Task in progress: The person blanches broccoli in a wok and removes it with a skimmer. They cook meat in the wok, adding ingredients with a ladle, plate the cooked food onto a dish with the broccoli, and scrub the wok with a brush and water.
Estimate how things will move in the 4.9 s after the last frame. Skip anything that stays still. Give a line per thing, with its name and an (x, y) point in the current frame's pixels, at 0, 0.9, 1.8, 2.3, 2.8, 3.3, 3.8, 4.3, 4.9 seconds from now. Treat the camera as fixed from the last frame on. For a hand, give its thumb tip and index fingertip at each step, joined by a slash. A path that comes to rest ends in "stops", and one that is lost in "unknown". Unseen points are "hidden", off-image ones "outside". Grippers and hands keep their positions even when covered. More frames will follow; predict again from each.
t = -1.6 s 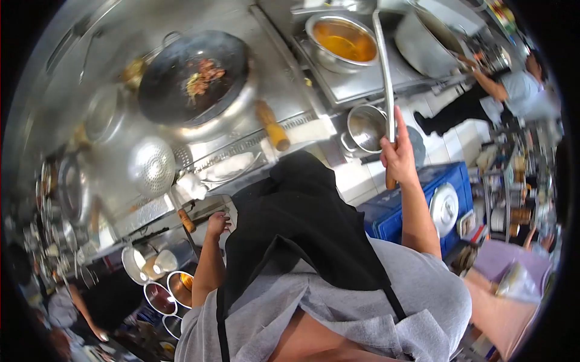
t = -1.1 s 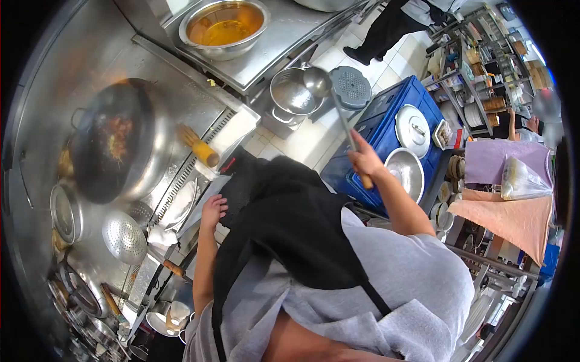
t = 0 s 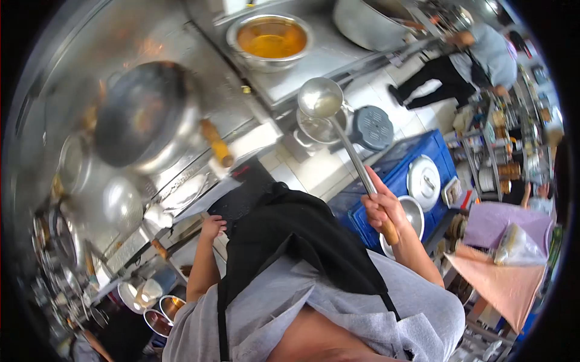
long steel ladle with wooden grip: (346, 145) (145, 142) (184, 97) (343, 165) (342, 151) (359, 146) (232, 137) (161, 135) (111, 250)
black wok: (142, 114) (142, 114) (137, 112) (141, 113) (139, 113) (139, 112) (124, 122) stops
left hand: (220, 222)/(221, 216) (220, 272)/(215, 265) (146, 154)/(142, 144) (149, 145)/(149, 146) (150, 146)/(149, 146) (152, 148)/(150, 145) (153, 167)/(141, 155) (194, 252)/(191, 245) (232, 346)/(232, 346)
right hand: (373, 196)/(368, 169) (165, 164)/(161, 138) (239, 134)/(218, 110) (341, 199)/(349, 177) (339, 181)/(344, 164) (355, 183)/(365, 165) (264, 205)/(266, 162) (197, 161)/(187, 141) (139, 231)/(134, 237)

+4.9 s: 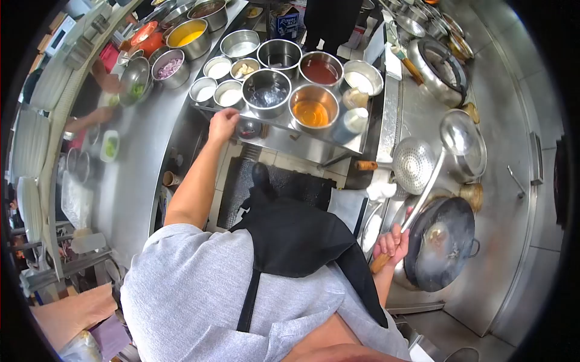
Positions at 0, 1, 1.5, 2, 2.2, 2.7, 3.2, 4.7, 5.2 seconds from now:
long steel ladle with wooden grip: (430, 183) (345, 74) (326, 69) (323, 73) (321, 72) (296, 88) (296, 89) (289, 84) (300, 86)
small metal seasoning spoon: hidden (216, 54) (219, 85) (220, 87) (219, 90) (213, 78) (205, 65) (226, 67) (236, 69)
left hand: (238, 116)/(238, 113) (214, 49)/(213, 50) (210, 79)/(209, 80) (211, 79)/(211, 82) (203, 84)/(204, 87) (191, 74)/(195, 77) (193, 61)/(193, 63) (214, 60)/(214, 63) (223, 63)/(224, 66)
right hand: (409, 230)/(410, 212) (343, 115)/(345, 106) (332, 107)/(334, 101) (326, 112)/(330, 105) (325, 111)/(330, 104) (315, 127)/(321, 110) (309, 136)/(318, 114) (303, 123)/(310, 103) (307, 128)/(317, 113)

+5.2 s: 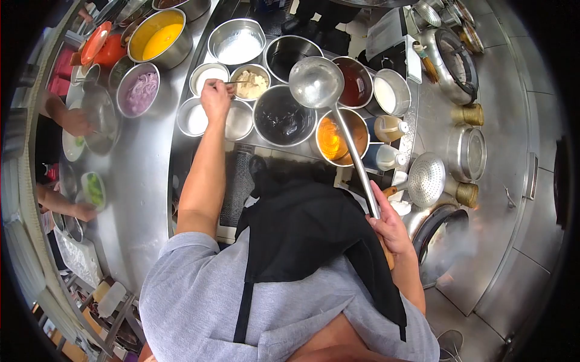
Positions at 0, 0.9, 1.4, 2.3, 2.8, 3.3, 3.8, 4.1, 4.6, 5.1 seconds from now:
long steel ladle with wooden grip: (351, 148) (338, 146) (324, 157) (341, 174) (447, 260) (437, 291) (434, 290) (433, 291) (413, 295) (415, 301)
small metal seasoning spoon: (237, 82) (213, 84) (199, 96) stops
left hand: (220, 80)/(223, 82) (189, 89)/(190, 90) (189, 121)/(178, 115) (200, 122)/(194, 107) (275, 177)/(271, 163) (386, 215)/(391, 201) (352, 204)/(361, 193) (334, 200)/(349, 194) (321, 191)/(332, 180) (348, 213)/(357, 201)
right hand: (368, 224)/(371, 186) (363, 223)/(364, 178) (357, 223)/(354, 185) (358, 255)/(366, 212) (423, 309)/(432, 282) (421, 303)/(432, 296) (418, 299)/(430, 294) (420, 299)/(429, 291) (407, 302)/(422, 292) (394, 317)/(409, 309)

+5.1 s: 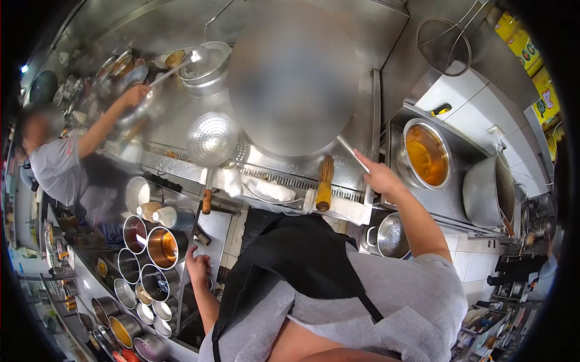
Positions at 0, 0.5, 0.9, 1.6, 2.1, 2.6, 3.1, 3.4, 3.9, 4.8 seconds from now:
long steel ladle with wooden grip: (344, 145) (319, 117) (316, 116) (171, 213) (130, 282) (120, 289) (117, 267) (192, 190) (306, 150) (298, 115)
left hand: (203, 260)/(197, 248) (218, 269)/(215, 256) (217, 289)/(215, 279) (233, 330)/(235, 326) (224, 333)/(220, 328) (243, 330)/(244, 327) (223, 323)/(220, 320) (220, 317)/(220, 313) (216, 229)/(213, 219) (161, 219)/(160, 221)
right hand: (368, 177)/(358, 152) (335, 151)/(333, 128) (321, 148)/(325, 123) (210, 263)/(203, 229) (150, 286)/(137, 276) (132, 292)/(127, 279) (146, 294)/(142, 270) (238, 264)/(234, 211) (342, 199)/(333, 168) (309, 157)/(312, 129)

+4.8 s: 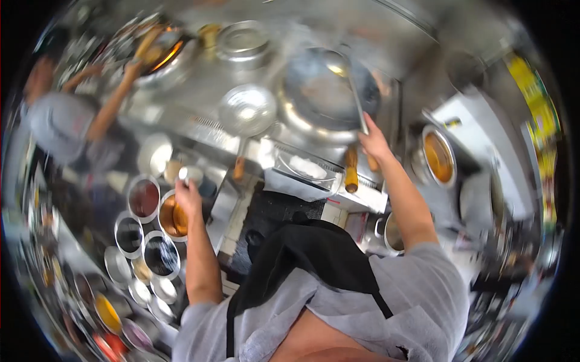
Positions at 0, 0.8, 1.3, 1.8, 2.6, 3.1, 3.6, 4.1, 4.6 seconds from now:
long steel ladle with wooden grip: (356, 100) (353, 115) (389, 119) (388, 116) (374, 120) (374, 104) (368, 98) (355, 109) (387, 124)
dark sauce squeeze bottle with white top: (197, 181) (209, 122) (311, 90) (308, 94) (284, 70) (249, 106) (206, 158) (203, 172) (203, 172)
dark sauce squeeze bottle with brown-stained top: (174, 172) (174, 172) (174, 172) (174, 172) (174, 172) (174, 172) (174, 172) (175, 172) (185, 83)
left hand: (190, 179)/(186, 181) (210, 89)/(209, 85) (341, 82)/(335, 76) (341, 80)/(334, 75) (330, 82)/(333, 75) (267, 67)/(260, 68) (203, 145)/(193, 143) (174, 175)/(168, 179) (177, 57)/(176, 58)
right hand: (361, 137)/(365, 114) (341, 131)/(355, 120) (398, 163)/(395, 144) (400, 150)/(393, 133) (385, 152)/(380, 137) (370, 139)/(377, 120) (369, 124)/(372, 107) (389, 151)/(380, 129) (393, 170)/(396, 149)

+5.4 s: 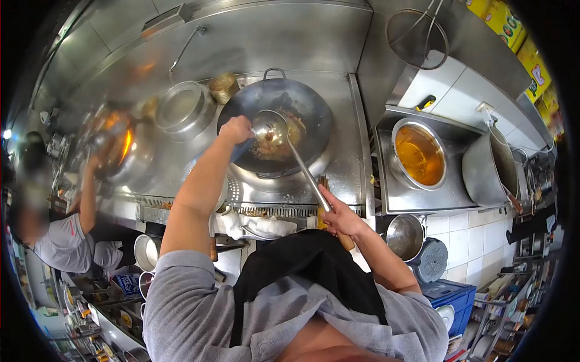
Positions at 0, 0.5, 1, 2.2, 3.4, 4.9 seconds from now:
long steel ladle with wooden grip: (301, 165) (297, 171) (298, 161) (276, 159) (320, 176) hidden
black wok: (275, 126) (275, 126) (275, 126) (275, 126) (266, 149) (238, 125)
dark sauce squeeze bottle with brown-stained top: (234, 149) (218, 149) (160, 224) hidden (164, 268) (164, 268)
small white cloth: (230, 224) (230, 224) (230, 224) (230, 224) (230, 224) (200, 224)
left hand: (252, 136)/(249, 130) (241, 134)/(235, 128) (153, 204)/(150, 200) (233, 212)/(232, 197) (276, 199)/(265, 202) (205, 233)/(197, 219)
right hand: (322, 218)/(320, 187) (319, 222)/(316, 193) (312, 201)/(315, 174) (319, 196)/(303, 176) (371, 215)/(354, 186) (168, 125)/(168, 124)

